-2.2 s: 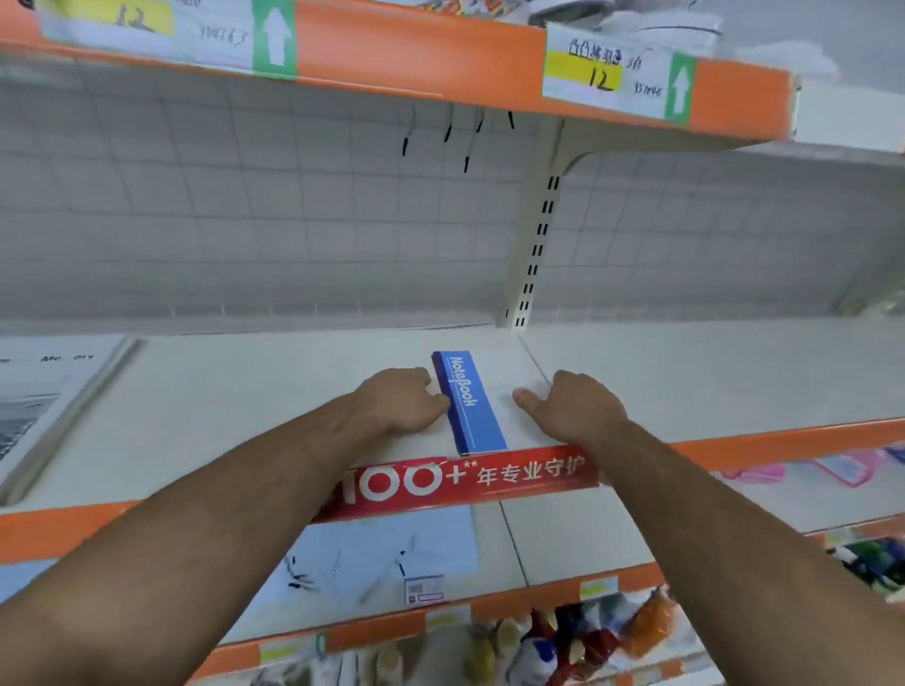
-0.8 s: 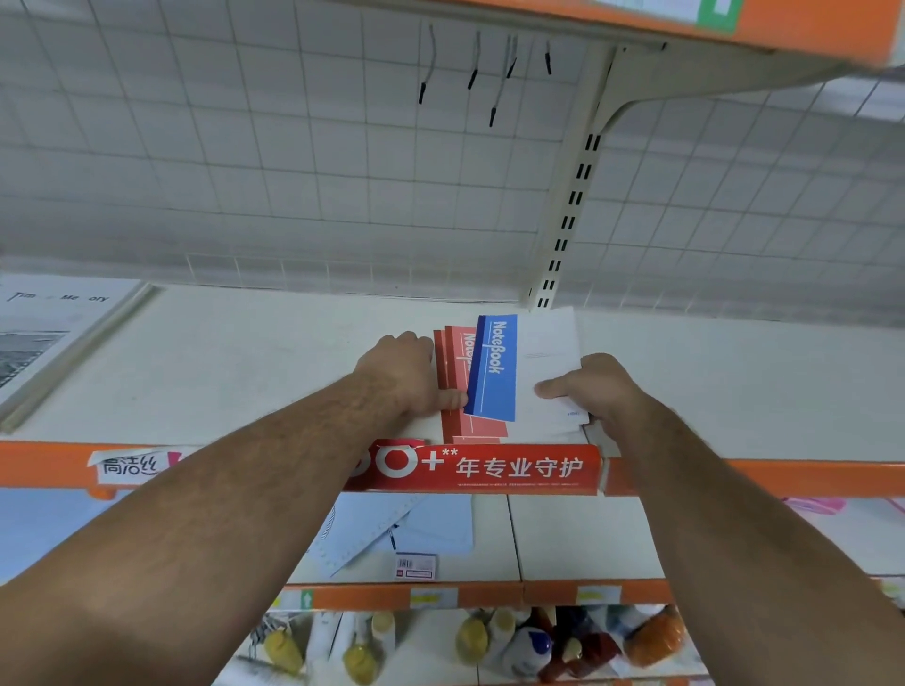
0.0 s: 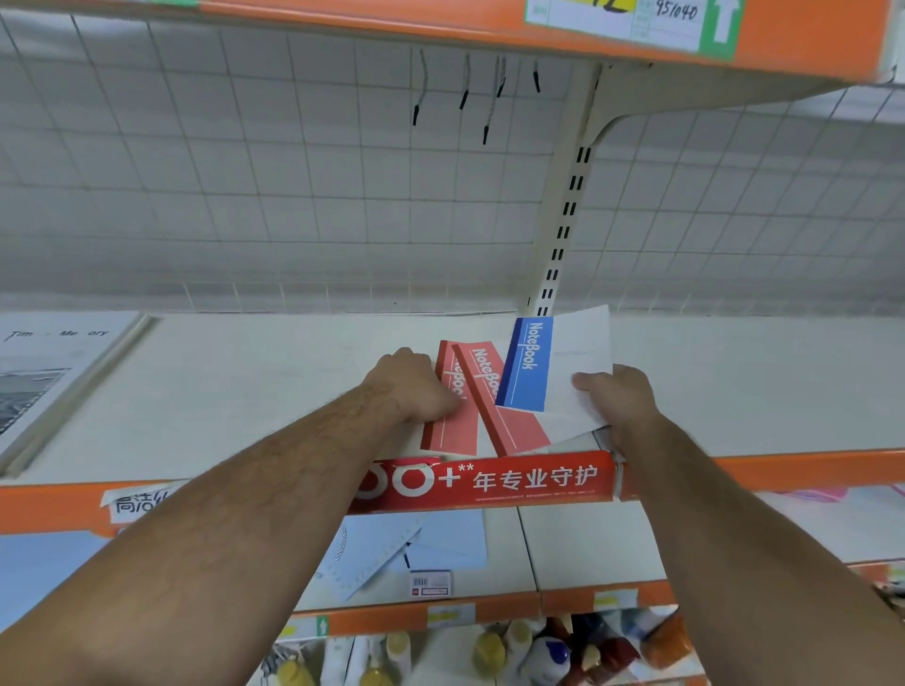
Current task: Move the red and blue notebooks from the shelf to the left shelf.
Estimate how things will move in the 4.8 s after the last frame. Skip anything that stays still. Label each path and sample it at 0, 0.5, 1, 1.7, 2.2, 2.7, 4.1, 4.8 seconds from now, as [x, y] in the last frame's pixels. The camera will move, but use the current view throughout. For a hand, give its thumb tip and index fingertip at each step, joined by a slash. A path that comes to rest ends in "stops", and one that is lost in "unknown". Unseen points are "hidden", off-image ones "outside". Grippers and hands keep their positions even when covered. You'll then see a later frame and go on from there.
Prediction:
blue and white notebook: [554, 362] [564, 363] [542, 370] [500, 374] [429, 353] [238, 409] outside outside
few red and white notebooks: [495, 399] [499, 394] [476, 384] [446, 374] [351, 355] [93, 456] hidden hidden
left hand: [459, 400]/[433, 386] [465, 398]/[437, 382] [440, 373]/[430, 379] [420, 373]/[416, 378] [327, 356]/[322, 364] [35, 503]/[35, 508] unknown
right hand: [576, 371]/[582, 375] [587, 372]/[595, 375] [566, 380]/[574, 380] [530, 392]/[535, 394] [469, 366]/[470, 361] [297, 430]/[291, 427] outside outside

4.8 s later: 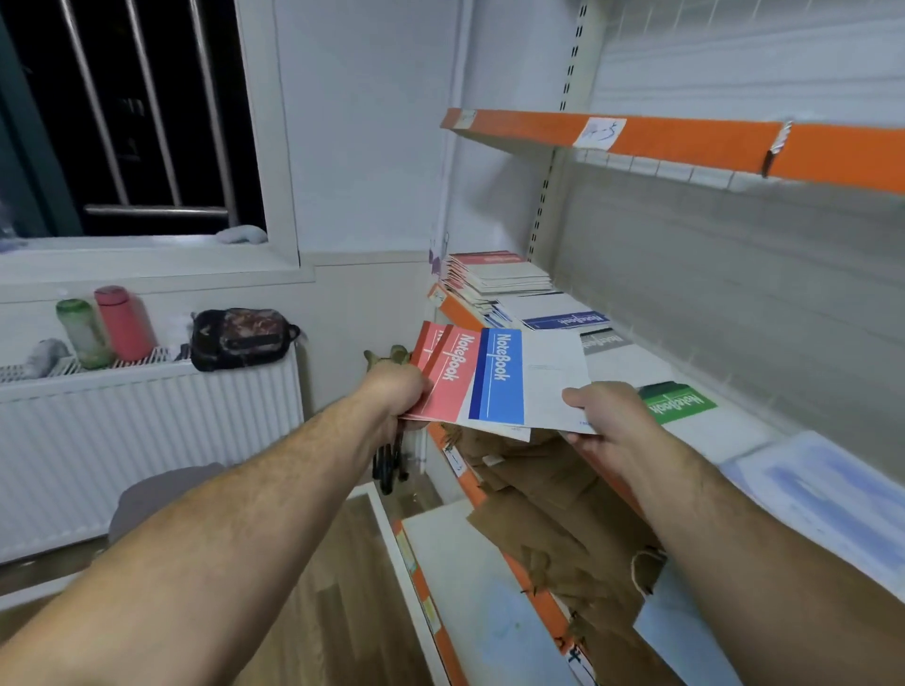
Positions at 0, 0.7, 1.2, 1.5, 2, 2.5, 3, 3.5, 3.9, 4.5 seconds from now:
blue and white notebook: [529, 379] [454, 268] [484, 236] [488, 226] [474, 224] [475, 235] [501, 262] [509, 273] [510, 272] [494, 252]
few red and white notebooks: [460, 376] [435, 288] [470, 256] [488, 251] stops
left hand: [423, 376]/[425, 382] [412, 283]/[411, 287] [455, 248]/[452, 250] [478, 242]/[473, 246] [478, 255]/[474, 255] [493, 247]/[500, 240] [521, 269]/[534, 257] [522, 276]/[534, 261] [524, 279]/[538, 268] [502, 272]/[519, 266]
right hand: [561, 399]/[558, 392] [498, 298]/[498, 297] [522, 266]/[522, 266] [531, 259]/[532, 259] [518, 260]/[523, 261] [522, 277]/[525, 279] [549, 308]/[551, 309] [556, 320]/[570, 321] [554, 313]/[577, 314] [499, 280]/[522, 289]

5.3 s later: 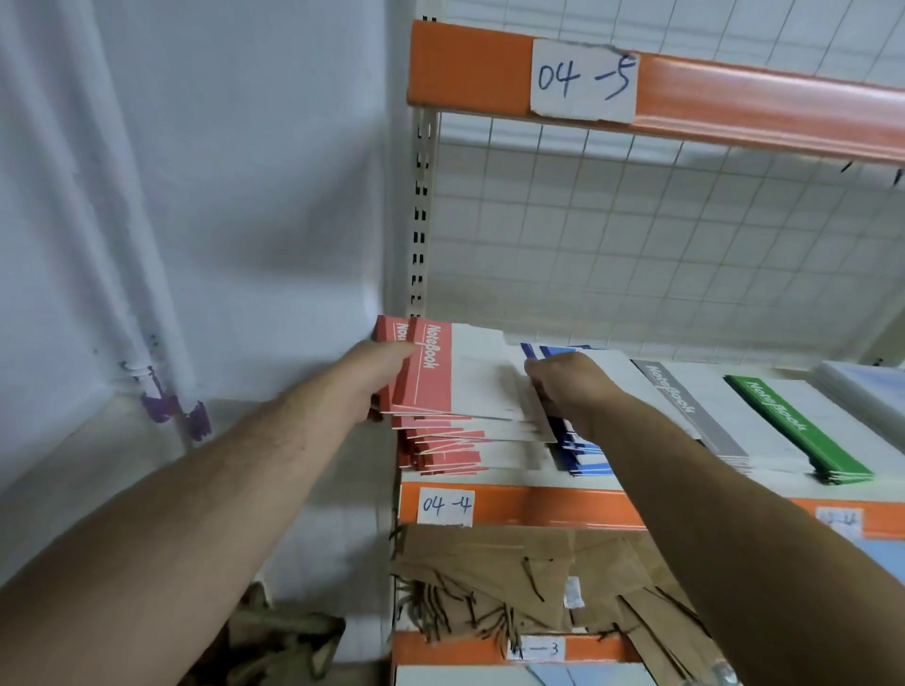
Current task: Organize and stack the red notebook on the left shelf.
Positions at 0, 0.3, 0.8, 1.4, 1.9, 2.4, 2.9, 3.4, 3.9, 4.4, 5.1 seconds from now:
few red and white notebooks: [452, 371] [453, 368] [452, 369] [448, 366] [469, 361] [473, 369] [480, 367] [493, 344] [492, 371] stops
stack of red and white notebooks: [467, 429] [466, 424] [460, 428] [452, 419] [467, 408] [471, 403] [479, 398] [485, 337] [494, 353] stops
left hand: [424, 351]/[425, 366] [426, 353]/[430, 365] [424, 362]/[423, 369] [428, 355]/[426, 372] [460, 356]/[445, 357] [457, 353]/[448, 367] [464, 369]/[449, 366] [454, 383]/[435, 316] [478, 379]/[453, 317] [478, 356]/[429, 290] [516, 338]/[521, 259]
right hand: [525, 371]/[533, 383] [508, 366]/[524, 378] [492, 383]/[500, 384] [482, 369]/[498, 378] [491, 381]/[500, 389] [488, 370]/[504, 380] [500, 371]/[513, 376] [505, 374]/[502, 334] [502, 362]/[506, 320] [502, 347]/[512, 311] [493, 347]/[504, 308]

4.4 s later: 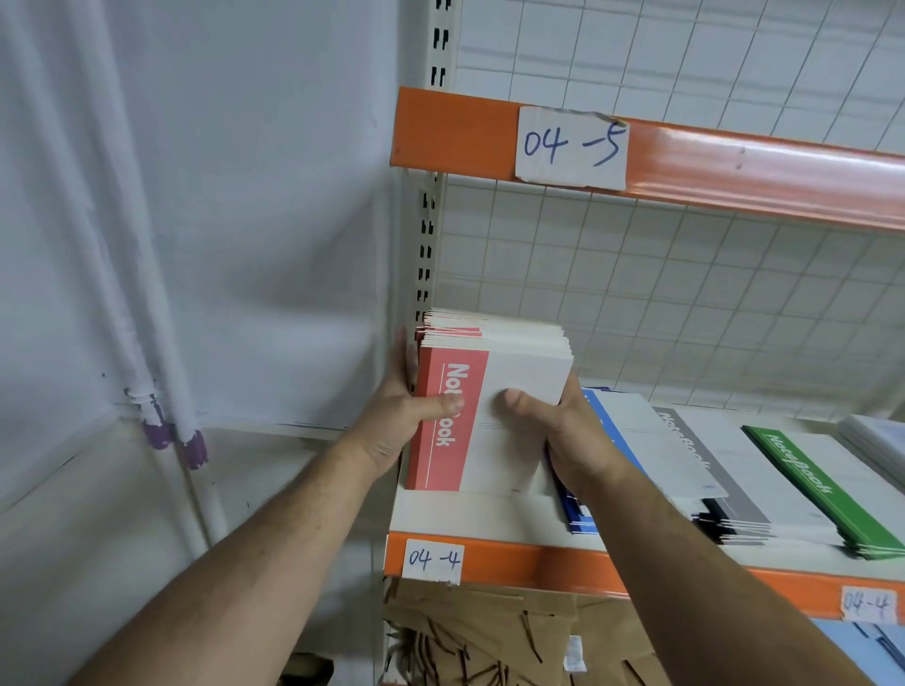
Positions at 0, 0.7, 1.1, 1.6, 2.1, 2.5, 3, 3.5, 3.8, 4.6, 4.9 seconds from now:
few red and white notebooks: [485, 419] [486, 419] [486, 416] [486, 418] [484, 415] [484, 418] [485, 418] [485, 418] [483, 416] [489, 414] [481, 396]
left hand: [472, 404]/[428, 330] [511, 388]/[520, 306] [539, 402]/[547, 304] [528, 350]/[525, 238] [477, 412]/[450, 361] [471, 415]/[455, 368] [472, 422]/[453, 368] [473, 437]/[448, 372] [467, 425]/[446, 366] [475, 418]/[444, 373] [467, 381]/[463, 393]
right hand: [497, 396]/[512, 355] [488, 395]/[504, 352] [494, 402]/[515, 349] [502, 405]/[520, 357] [497, 411]/[516, 367] [505, 392]/[528, 349] [497, 406]/[509, 368] [496, 421]/[508, 379] [504, 414]/[515, 370] [497, 422]/[505, 391] [499, 394]/[497, 398]

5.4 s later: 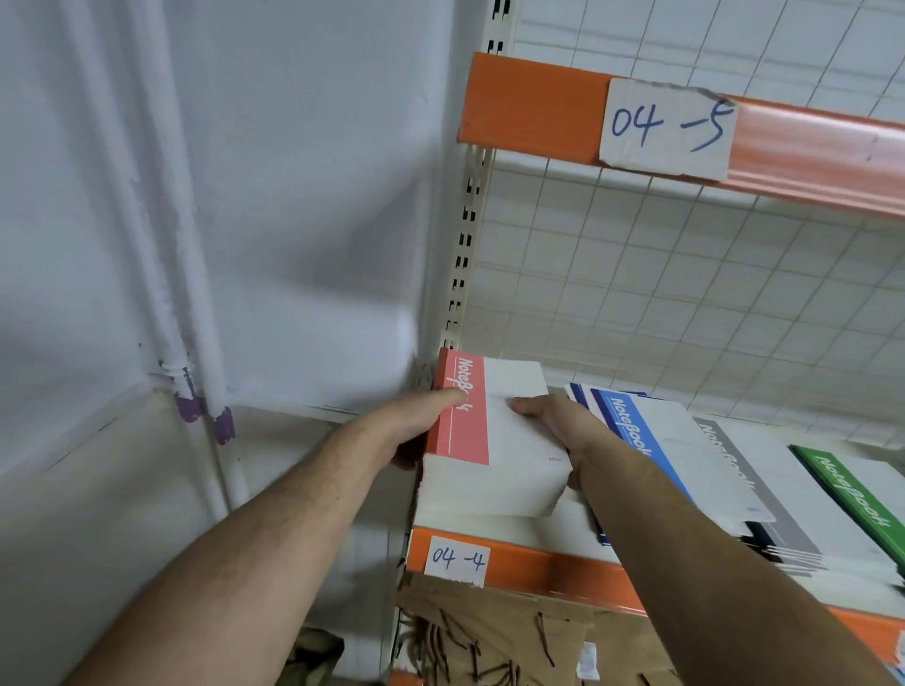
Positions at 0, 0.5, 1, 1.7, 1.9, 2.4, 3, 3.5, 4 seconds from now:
left hand: [466, 396]/[465, 430] [467, 401]/[461, 434] [471, 402]/[472, 422] [468, 396]/[473, 418] [471, 396]/[473, 417] [465, 391]/[478, 409] [461, 395]/[448, 377] [461, 401]/[458, 374] [528, 375]/[503, 336]
right hand: [509, 410]/[510, 411] [509, 416]/[518, 426] [508, 418]/[525, 424] [500, 430]/[512, 444] [475, 439]/[535, 393] [428, 473]/[447, 405] [471, 429]/[529, 406] [495, 446]/[520, 439] [567, 418]/[566, 457]

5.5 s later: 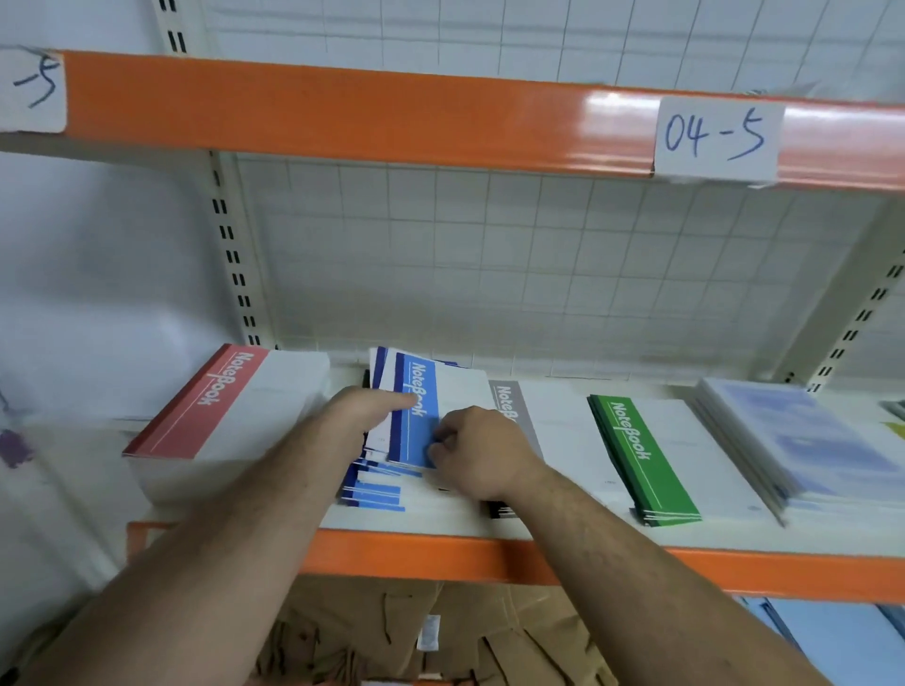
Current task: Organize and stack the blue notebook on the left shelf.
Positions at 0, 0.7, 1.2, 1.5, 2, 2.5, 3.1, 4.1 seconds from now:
blue and white notebook: [445, 413] [444, 366] [398, 397] [384, 402] [394, 400] [394, 403] [407, 401] [411, 407]
stack of blue and white notebooks: [427, 433] [428, 358] [395, 390] [385, 392] [395, 391] [395, 393] [409, 392] [413, 397]
left hand: [417, 396]/[384, 406] [398, 384]/[369, 351] [359, 402]/[341, 356] [358, 402]/[348, 342] [361, 406]/[341, 329] [357, 414]/[365, 349] [373, 411]/[363, 359] [373, 417]/[356, 347]
right hand: [434, 442]/[437, 443] [454, 387]/[470, 361] [407, 413]/[429, 370] [389, 407]/[425, 360] [404, 401]/[428, 357] [412, 410]/[432, 359] [435, 423]/[431, 393] [437, 435]/[432, 393]

